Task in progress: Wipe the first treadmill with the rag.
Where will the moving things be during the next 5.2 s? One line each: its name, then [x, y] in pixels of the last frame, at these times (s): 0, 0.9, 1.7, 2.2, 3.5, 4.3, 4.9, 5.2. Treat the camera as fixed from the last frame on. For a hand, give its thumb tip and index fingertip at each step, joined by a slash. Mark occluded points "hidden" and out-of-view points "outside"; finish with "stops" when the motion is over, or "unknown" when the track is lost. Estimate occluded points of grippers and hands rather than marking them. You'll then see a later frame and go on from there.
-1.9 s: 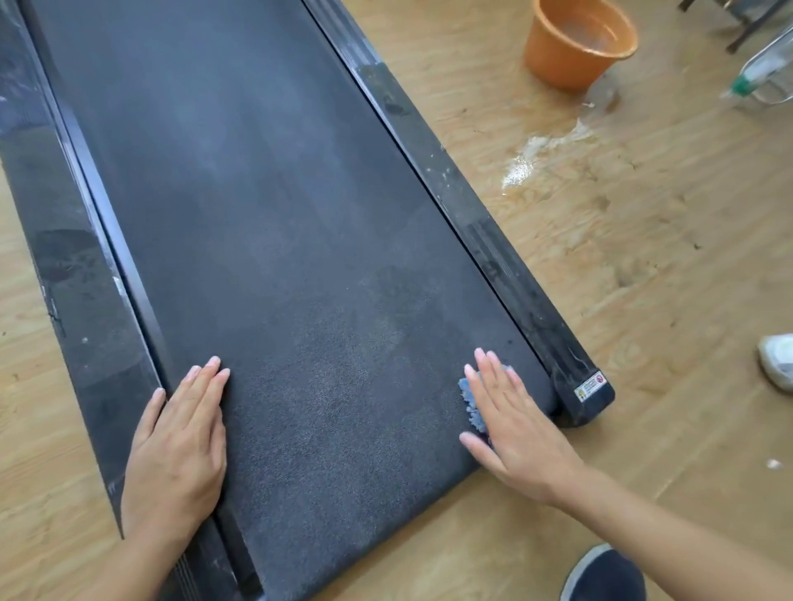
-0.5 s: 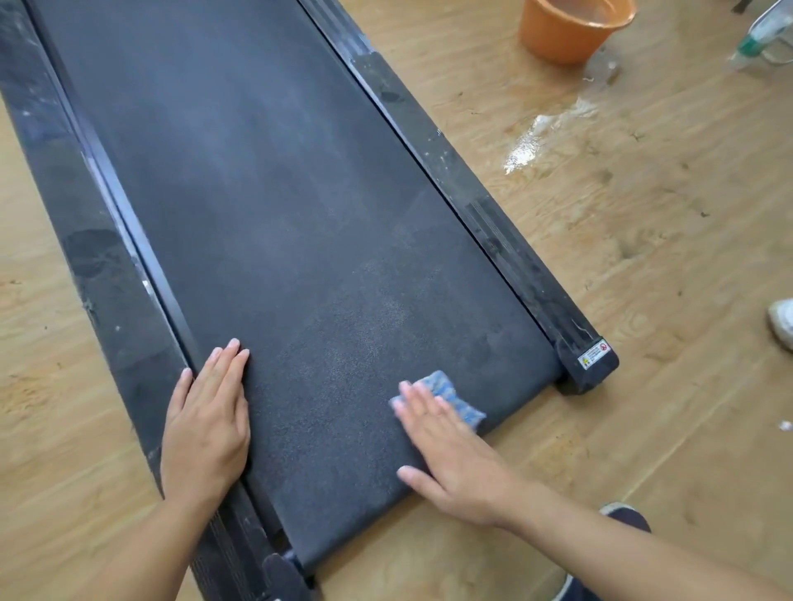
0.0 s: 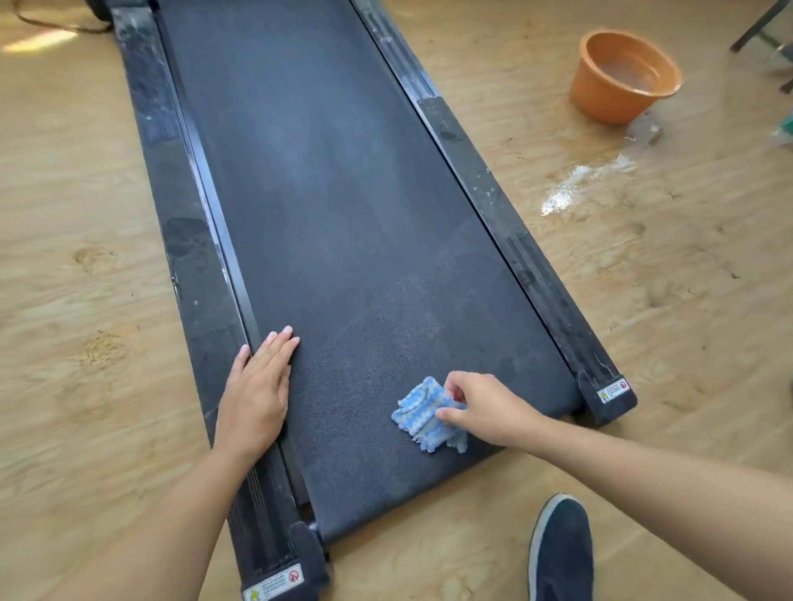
blue patterned rag: [429, 415] [395, 309] [306, 191] [363, 181] [446, 220] [465, 240] [272, 313] [408, 278]
left hand: [282, 366]/[294, 340] [386, 328]/[383, 318] [260, 310]/[227, 283] [260, 308]/[227, 281] [258, 310]/[212, 287] [244, 380]/[216, 357] stops
right hand: [438, 412]/[457, 407] [397, 293]/[398, 281] [305, 200]/[310, 176] [341, 193]/[344, 159] [411, 226]/[435, 199] [439, 251]/[451, 216] [259, 350]/[247, 303] [393, 301]/[387, 263]

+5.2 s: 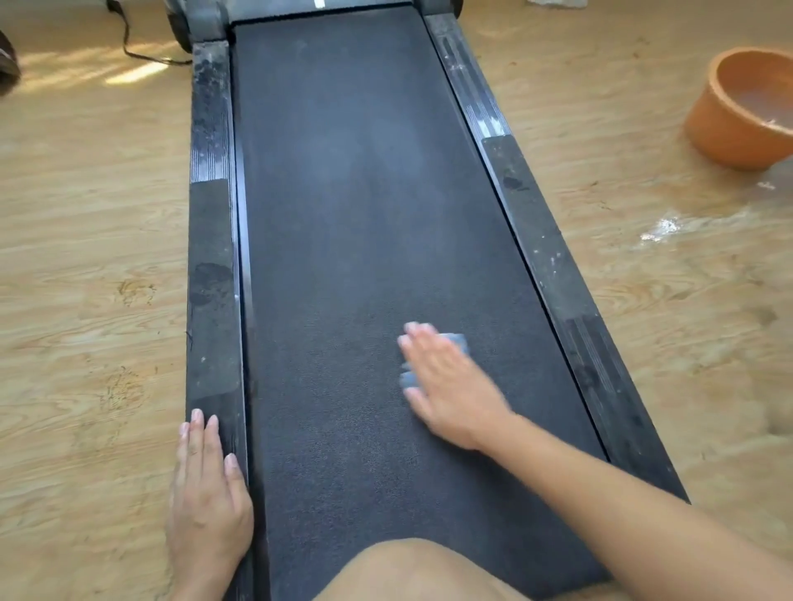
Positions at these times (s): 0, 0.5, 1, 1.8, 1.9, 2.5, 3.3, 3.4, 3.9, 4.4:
blue patterned rag: [434, 359] [375, 397] [481, 403] [389, 477] [489, 461] [299, 530] [384, 585] [308, 594] [592, 541] [543, 369]
left hand: [227, 459]/[211, 421] [220, 457]/[211, 421] [227, 460]/[210, 424] [217, 460]/[207, 424] [217, 460]/[206, 426] [216, 457]/[208, 422] [218, 456]/[208, 424] [216, 457]/[207, 423] [227, 458]/[210, 426] [227, 424]/[225, 413]
right hand: [411, 385]/[413, 336] [338, 437]/[351, 371] [443, 433]/[465, 371] [366, 529]/[359, 456] [451, 510]/[464, 431] outside/[264, 515] outside/[342, 575] outside/[283, 583] [562, 560]/[555, 497] [550, 353]/[525, 356]

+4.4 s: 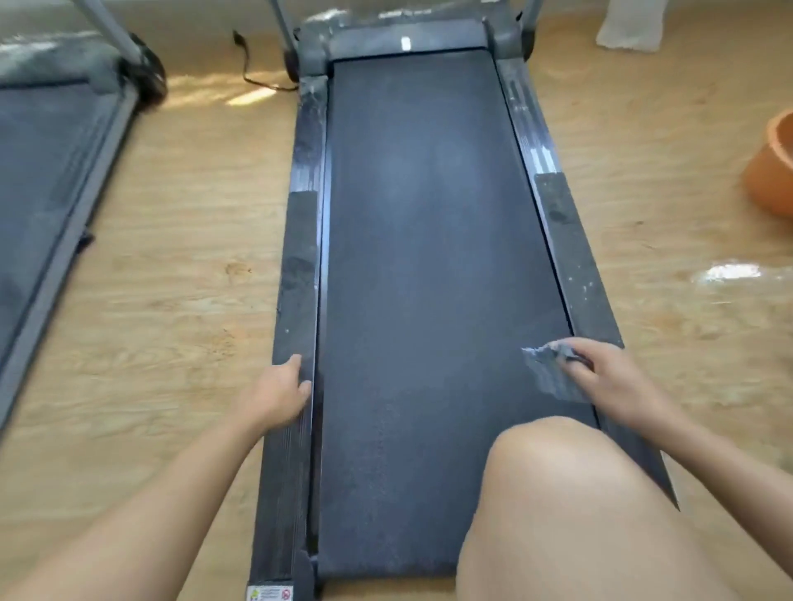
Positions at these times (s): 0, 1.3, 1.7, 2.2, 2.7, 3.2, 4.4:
blue patterned rag: [554, 368] [341, 83] [329, 74] [341, 106] [333, 197] [330, 318] [315, 559]
left hand: [303, 378]/[299, 371] [322, 187]/[305, 171] [326, 193]/[312, 182] [316, 187]/[305, 175] [306, 190]/[304, 171] [292, 317]/[278, 292] [284, 349]/[288, 307]
right hand: [561, 356]/[541, 356] [341, 73]/[344, 69] [336, 84]/[334, 77] [344, 119]/[343, 119] [339, 208]/[324, 188] [342, 336]/[322, 310] [344, 561]/[326, 564]

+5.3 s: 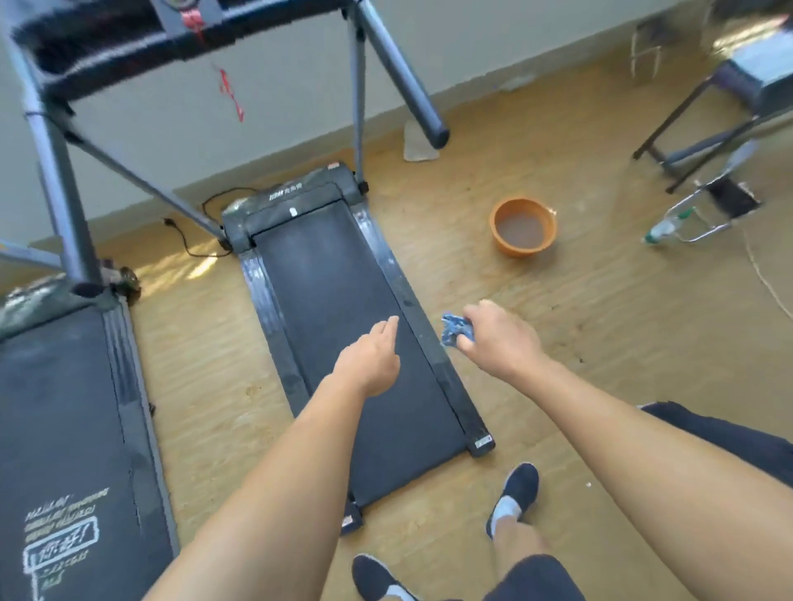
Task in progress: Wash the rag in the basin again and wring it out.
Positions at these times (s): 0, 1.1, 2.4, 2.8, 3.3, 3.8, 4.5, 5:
blue patterned rag: [456, 328] [551, 167] [523, 226] [523, 236] stops
left hand: [388, 352]/[394, 317] [522, 190]/[512, 178] [519, 229]/[522, 231] [504, 235]/[508, 237] [513, 234]/[509, 234] [509, 225]/[508, 233] [511, 234]/[518, 233] [508, 234]/[507, 239]
right hand: [462, 332]/[472, 330] [563, 164]/[560, 170] [519, 225]/[521, 232] [534, 231]/[530, 232] [515, 226]/[514, 230] [518, 227]/[518, 230] [516, 231]/[511, 234] [520, 220]/[522, 224]

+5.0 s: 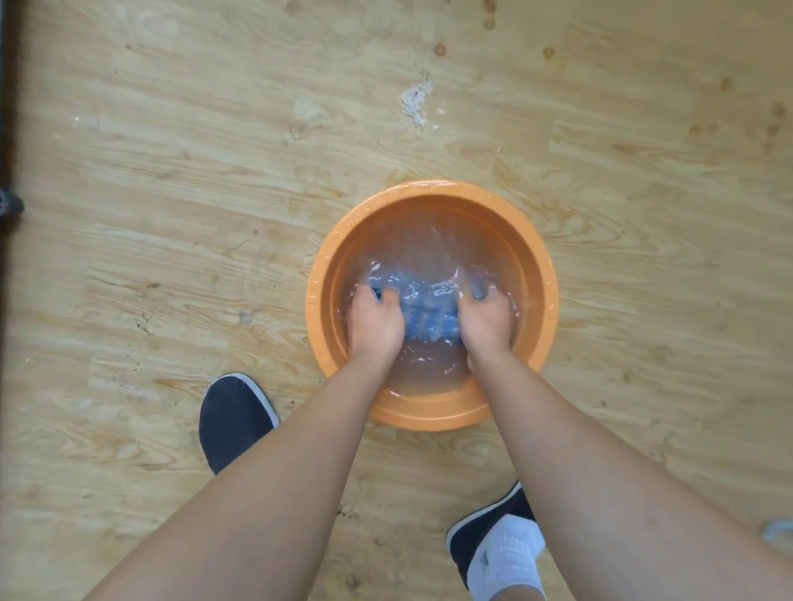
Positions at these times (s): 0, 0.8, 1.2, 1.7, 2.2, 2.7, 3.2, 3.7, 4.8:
blue patterned rag: [429, 310] [414, 312] [429, 299] [438, 292] [454, 304] [425, 316] [425, 313] [407, 298] [433, 301]
left hand: [387, 284]/[383, 289] [398, 299]/[394, 325] [370, 275]/[378, 290] [424, 342]/[456, 327] [431, 253]/[453, 284] [404, 268]/[388, 280] [400, 286]/[412, 294] [403, 267]/[395, 301] [429, 263]/[418, 300]
right hand: [458, 272]/[461, 280] [440, 276]/[438, 286] [471, 271]/[480, 294] [431, 290]/[425, 305] [479, 270]/[459, 269] [479, 313]/[480, 300] [420, 281]/[420, 292] [413, 280]/[407, 285] [440, 268]/[442, 264]

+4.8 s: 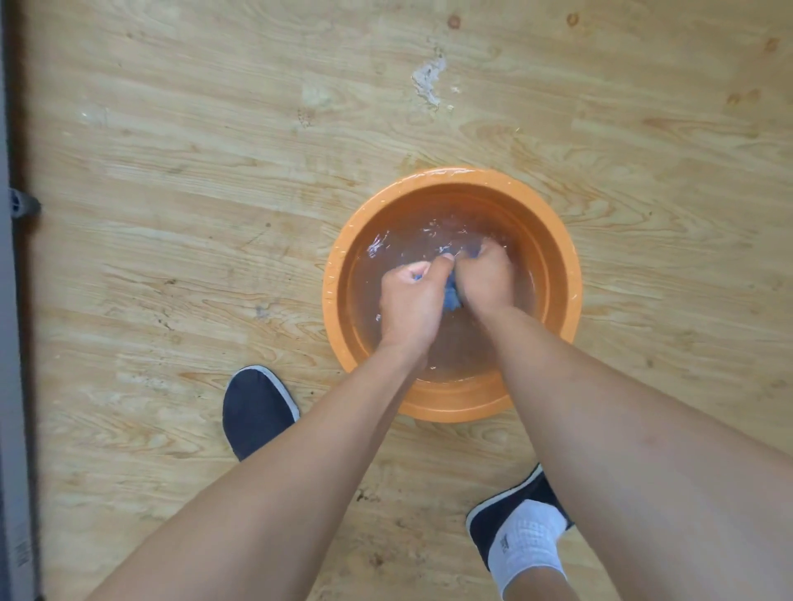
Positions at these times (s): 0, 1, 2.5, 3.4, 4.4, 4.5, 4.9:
blue patterned rag: [451, 292] [449, 294] [438, 279] [467, 328] [567, 433] [565, 397] [532, 382]
left hand: [447, 255]/[436, 293] [440, 277]/[433, 291] [445, 285]/[450, 290] [464, 309]/[456, 294] [576, 466]/[600, 436] [516, 487]/[560, 437] [389, 378]/[409, 374]
right hand: [457, 256]/[459, 253] [461, 271]/[456, 267] [434, 271]/[438, 284] [475, 320]/[471, 336] [558, 355]/[575, 402] [541, 318]/[578, 365] [504, 268]/[504, 337]

